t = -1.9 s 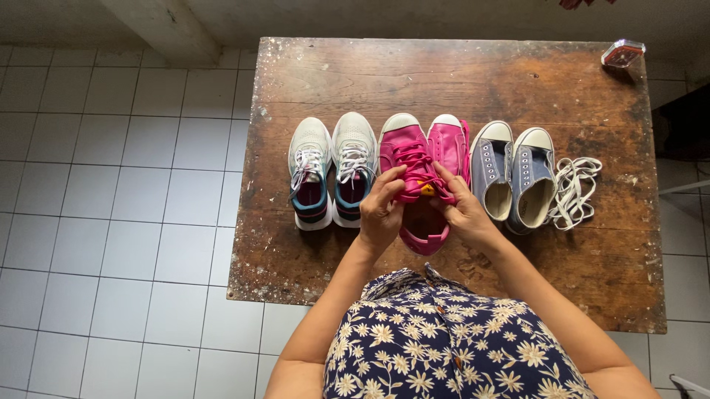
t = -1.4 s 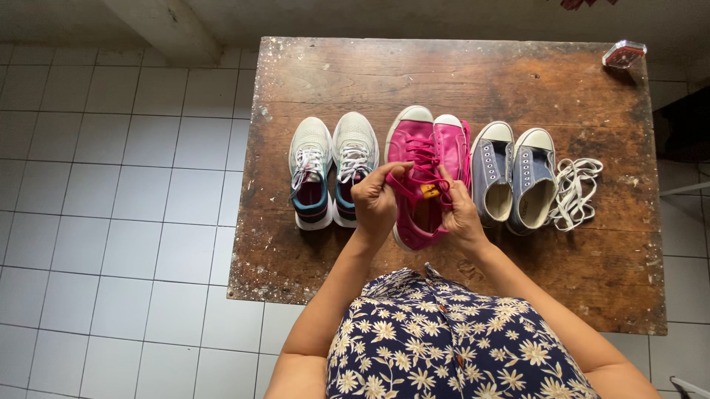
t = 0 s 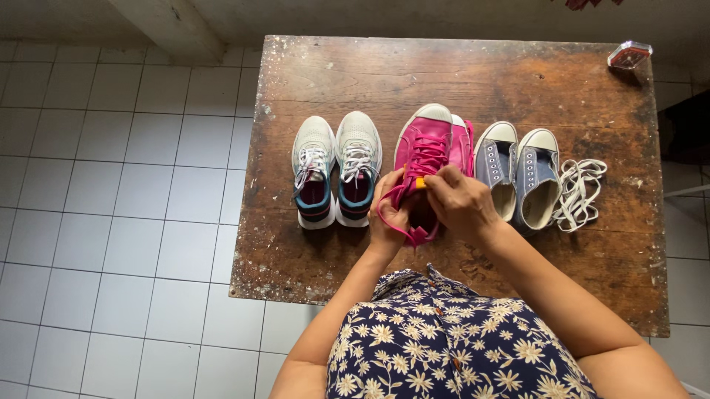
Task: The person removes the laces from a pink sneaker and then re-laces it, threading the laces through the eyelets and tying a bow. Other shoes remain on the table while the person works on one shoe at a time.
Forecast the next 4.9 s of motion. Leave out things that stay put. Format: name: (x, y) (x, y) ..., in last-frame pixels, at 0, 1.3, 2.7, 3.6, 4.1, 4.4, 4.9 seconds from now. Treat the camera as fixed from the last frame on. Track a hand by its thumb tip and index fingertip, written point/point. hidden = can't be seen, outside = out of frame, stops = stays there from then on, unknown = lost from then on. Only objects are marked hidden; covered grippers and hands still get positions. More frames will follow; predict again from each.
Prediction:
pink sneaker: (422, 170) (407, 194) (403, 198) stops
left hand: (415, 197)/(401, 171) (392, 187)/(402, 179) (405, 198)/(418, 188) (389, 212)/(392, 206) (405, 220)/(389, 213) (394, 216)/(387, 217) (404, 199)/(406, 196)
right hand: (428, 187)/(429, 180) (433, 191)/(437, 190) (416, 190)/(404, 191) (448, 201)/(445, 184) (417, 207)/(422, 204) (418, 205)/(429, 205) (422, 199)/(418, 202)

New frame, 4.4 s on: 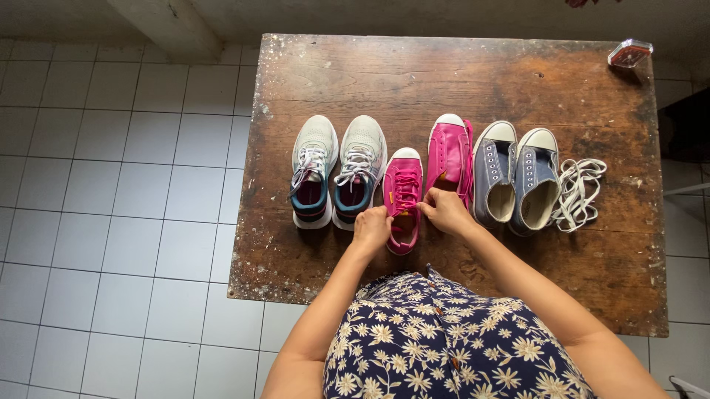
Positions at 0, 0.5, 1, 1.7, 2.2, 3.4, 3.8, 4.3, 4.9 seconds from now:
pink sneaker: (403, 198) (401, 199) (402, 200) (402, 199) (402, 199) (404, 199) (402, 198) (400, 198) (399, 152)
white and teal running shoe: (359, 172) (359, 172) (359, 172) (359, 172) (359, 172) (359, 172) (359, 172) (357, 171) (350, 156)
white and teal running shoe: (313, 172) (313, 172) (313, 172) (313, 172) (313, 172) (313, 172) (313, 172) (311, 170) (307, 157)
left hand: (393, 217)/(385, 218) (403, 200)/(405, 197) (408, 201)/(412, 196) (409, 198)/(410, 201) (403, 194)/(401, 197) (399, 198)/(405, 188) (389, 209)/(385, 211) (357, 194)/(319, 174) (323, 176)/(323, 161)
right hand: (417, 205)/(428, 206) (421, 200)/(417, 202) (417, 196)/(415, 196) (415, 197)/(414, 193) (409, 202)/(410, 195) (409, 189)/(409, 193) (433, 189)/(442, 185) (408, 226)/(428, 184) (419, 169)/(419, 138)

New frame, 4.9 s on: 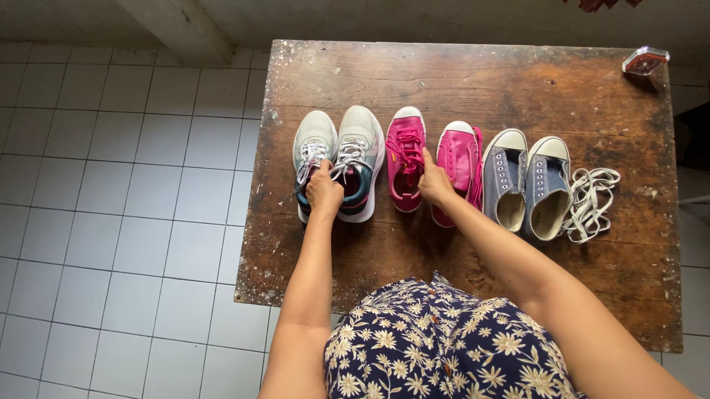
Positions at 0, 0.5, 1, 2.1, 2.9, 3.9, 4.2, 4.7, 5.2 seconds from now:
pink sneaker: (457, 171) (457, 171) (456, 172) (451, 194) (444, 195) (441, 202) (444, 206) (440, 202) (450, 196)
left hand: (330, 182)/(330, 168) (342, 179)/(323, 164) (444, 218)/(442, 198) (419, 190)/(441, 190) (415, 194)/(430, 188) (424, 201)/(431, 199) (413, 197)/(433, 195) (418, 199)/(434, 191) (439, 221)/(423, 180)
right hand: (427, 177)/(426, 145) (413, 179)/(423, 152) (471, 183)/(477, 158) (470, 215)/(470, 190) (467, 223)/(467, 201) (460, 216)/(470, 192) (462, 209)/(465, 189) (457, 213)/(466, 197) (469, 202)/(475, 187)

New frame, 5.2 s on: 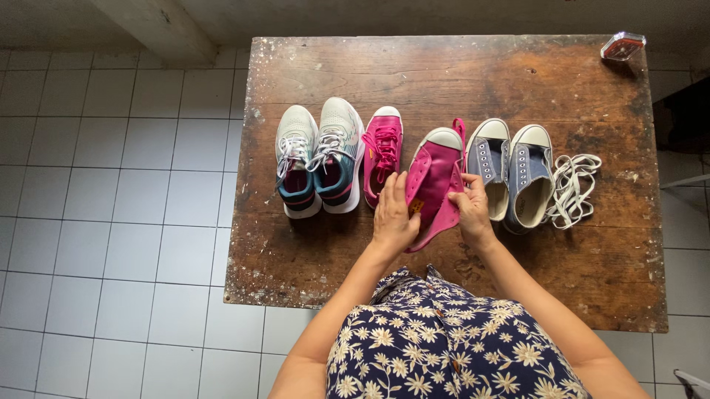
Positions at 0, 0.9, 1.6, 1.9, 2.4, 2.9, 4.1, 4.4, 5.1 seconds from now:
pink sneaker: (432, 187) (410, 206) (399, 204) (402, 205) (408, 205) (420, 200) (423, 200) (424, 197) (420, 206)
pink shoelace: (459, 131) (457, 154) (445, 173) (444, 174) (442, 188) (425, 178) (420, 178) (414, 171) (439, 185)
left hand: (422, 213)/(404, 172) (392, 204)/(392, 184) (379, 204)/(379, 184) (383, 205)/(383, 184) (386, 203)/(388, 183) (396, 199)/(398, 173) (407, 203)/(415, 172) (405, 201)/(416, 170) (396, 203)/(405, 173)
right hand: (452, 193)/(457, 179) (449, 186)/(449, 183) (458, 158)/(456, 152) (461, 154)/(455, 157) (460, 165)/(452, 171) (421, 180)/(419, 173) (421, 180)/(422, 174) (426, 179)/(430, 164) (633, 63)/(596, 65)

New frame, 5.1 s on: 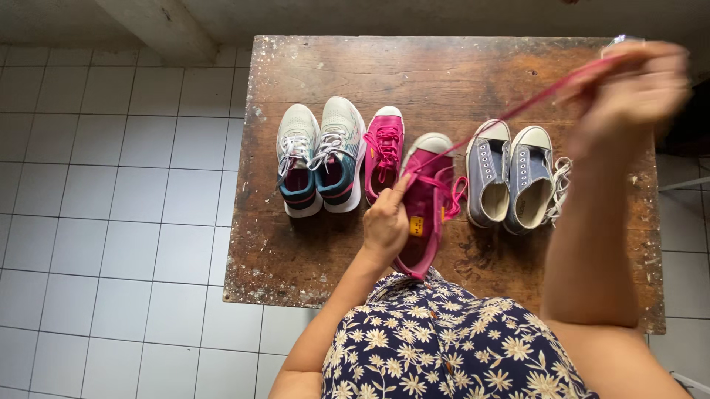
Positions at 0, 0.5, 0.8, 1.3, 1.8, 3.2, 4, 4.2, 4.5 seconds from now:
pink sneaker: (423, 205) (421, 198) (414, 192) (408, 184) (412, 204) (404, 199) (393, 187) (389, 178) (390, 178)
pink shoelace: (446, 183) (439, 169) (433, 166) (447, 169) (434, 175) (441, 157) (429, 164) (409, 182) (397, 193)
left hand: (398, 202)/(408, 173) (396, 195)/(404, 169) (388, 185)/(394, 161) (380, 181)/(384, 154) (389, 196)/(399, 170) (383, 192)/(391, 167) (368, 180)/(372, 158) (363, 173)/(365, 152) (363, 173)/(366, 152)
right hand: (637, 64)/(600, 66) (474, 140)/(481, 119) (446, 189)/(446, 161) (505, 147)/(504, 136) (502, 69)/(497, 79) (551, 41)/(552, 49) (472, 180)/(454, 171) (443, 222)/(434, 227) (455, 287)/(447, 290)

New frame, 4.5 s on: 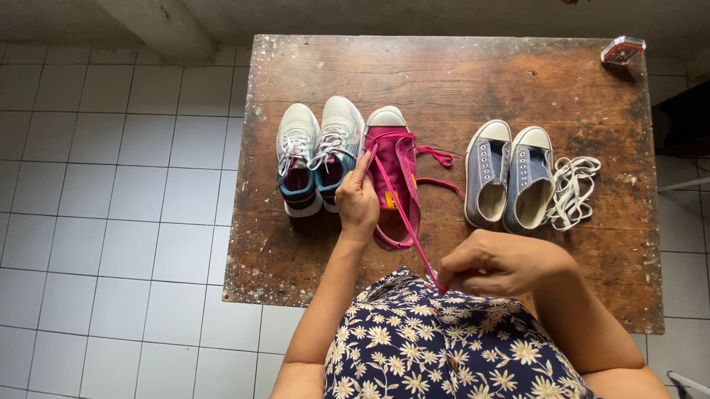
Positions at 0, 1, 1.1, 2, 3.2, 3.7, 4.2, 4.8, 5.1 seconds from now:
pink sneaker: (392, 178) (408, 186) (401, 184) (390, 183) (384, 183) (387, 183) (402, 185) (413, 194) (412, 190)
pink shoelace: (399, 194) (418, 150) (422, 150) (425, 186) (411, 194) (409, 176) (415, 160) (422, 153) (426, 160)
left hand: (365, 173)/(368, 152) (380, 181)/(384, 156) (374, 181)/(376, 155) (363, 178)/(366, 154) (359, 181)/(362, 155) (360, 182)/(363, 155) (375, 179)/(379, 154) (386, 185)/(393, 161) (385, 183)/(391, 158)
right hand: (457, 288)/(449, 291) (448, 162)/(442, 157) (465, 159)/(462, 158) (459, 235)/(458, 237) (439, 166)/(445, 171) (415, 172)/(426, 174) (428, 169)/(431, 161) (435, 158)/(447, 145) (446, 161)/(448, 161)

